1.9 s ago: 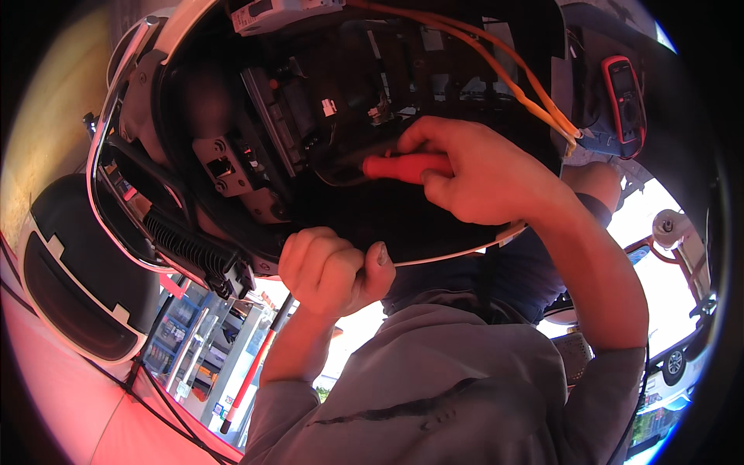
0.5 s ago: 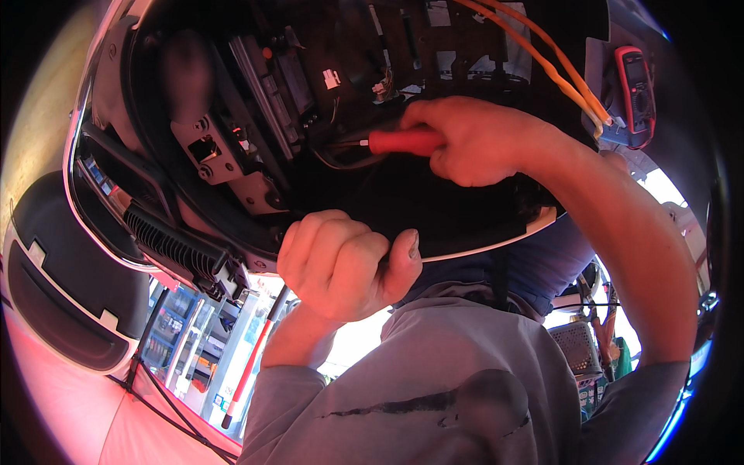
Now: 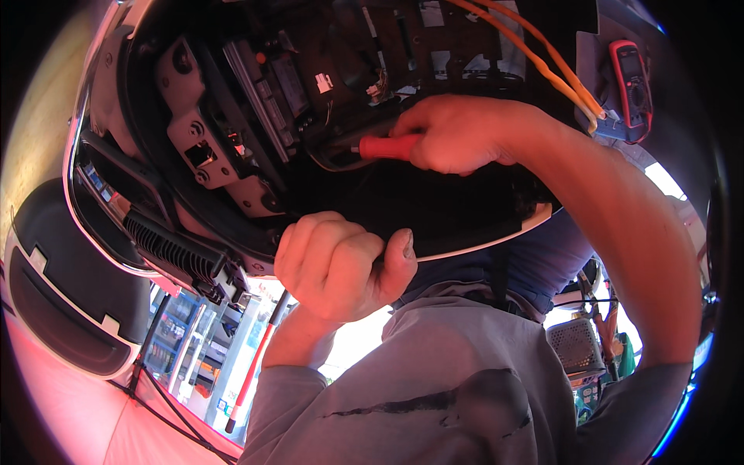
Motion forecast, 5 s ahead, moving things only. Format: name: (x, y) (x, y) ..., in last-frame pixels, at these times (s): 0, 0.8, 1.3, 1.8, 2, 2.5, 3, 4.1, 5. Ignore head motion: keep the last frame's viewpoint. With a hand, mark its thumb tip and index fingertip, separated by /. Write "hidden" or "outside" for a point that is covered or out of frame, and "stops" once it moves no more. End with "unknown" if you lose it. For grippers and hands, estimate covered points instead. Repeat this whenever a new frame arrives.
red-handled screwdriver: (374, 146) (371, 138) (370, 143) (371, 136) (369, 138) (398, 121) (411, 118) (380, 123) (377, 115)
left hand: (402, 225)/(372, 246) (406, 229)/(376, 245) (413, 231)/(378, 254) (415, 230)/(372, 259) (412, 234)/(373, 257) (387, 195)/(376, 163) (381, 132)/(380, 110) (370, 137)/(375, 106) (357, 134)/(357, 117)
right hand: (419, 155)/(412, 154) (359, 144)/(409, 158) (363, 145)/(415, 155) (376, 154)/(404, 139) (387, 149)/(413, 150) (391, 117)/(396, 100) (423, 123)/(426, 121) (395, 148)/(411, 131) (383, 127)/(402, 116)

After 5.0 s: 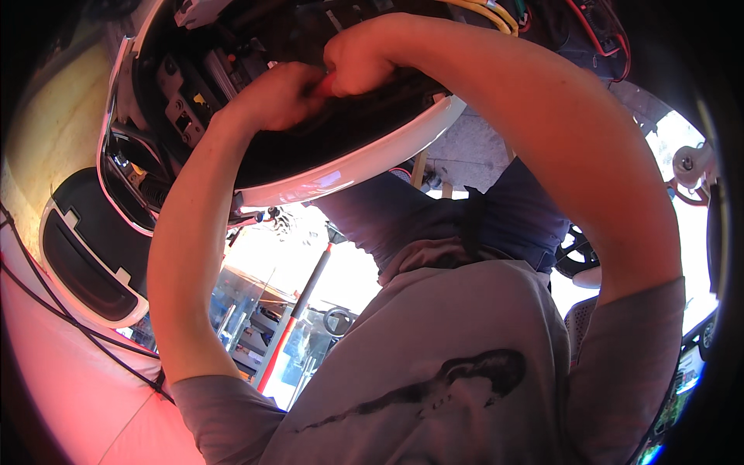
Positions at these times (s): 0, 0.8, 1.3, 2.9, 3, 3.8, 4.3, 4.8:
red-handled screwdriver: (327, 85) (332, 98) (334, 100) (331, 89) (330, 87) (331, 85) (334, 86) (334, 77)
left hand: (314, 104)/(315, 91) (327, 111)/(334, 101) (327, 108)/(329, 92) (328, 107)/(334, 90) (323, 101)/(328, 84) (330, 105)/(329, 91) (329, 103)/(325, 84) (324, 97)/(321, 81)
right hand: (327, 91)/(350, 82) (341, 102)/(362, 99) (361, 112)/(360, 93) (342, 100)/(354, 91) (343, 98)/(356, 91) (348, 95)/(355, 86) stops

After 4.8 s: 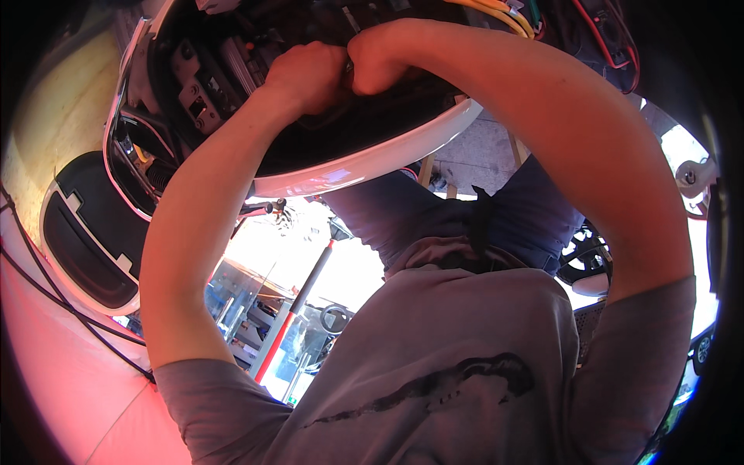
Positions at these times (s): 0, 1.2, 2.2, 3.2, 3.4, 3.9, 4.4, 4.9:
red-handled screwdriver: (349, 73) (350, 74) hidden (547, 6) (539, 9) stops
black finned motor controller with white label: (248, 62) (248, 62) (248, 62) (248, 62) (272, 65) (281, 68) (285, 68) (302, 57)
left hand: (340, 91)/(337, 76) (339, 95)/(336, 77) (404, 212)/(405, 201) (389, 182)/(393, 176) (386, 184)/(390, 177) (388, 187)/(393, 182) stops
right hand: (362, 87)/(370, 80) (372, 93)/(360, 74) (636, 42)/(620, 11) (357, 1)/outside (267, 59)/(282, 36) (275, 68)/(284, 60) (280, 63)/(289, 53) (285, 58)/(301, 48)

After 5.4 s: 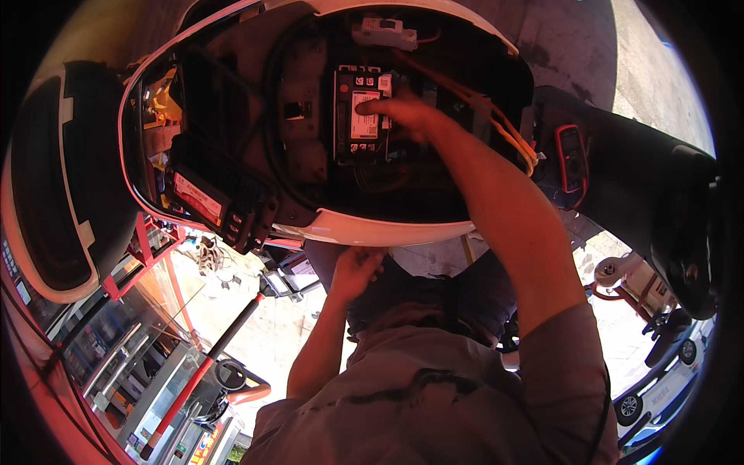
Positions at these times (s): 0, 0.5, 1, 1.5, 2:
right hand: (357, 111)/(360, 102) (385, 113)/(378, 110) (385, 113)/(379, 115) (371, 141)/(371, 131) (417, 157)/(418, 157)

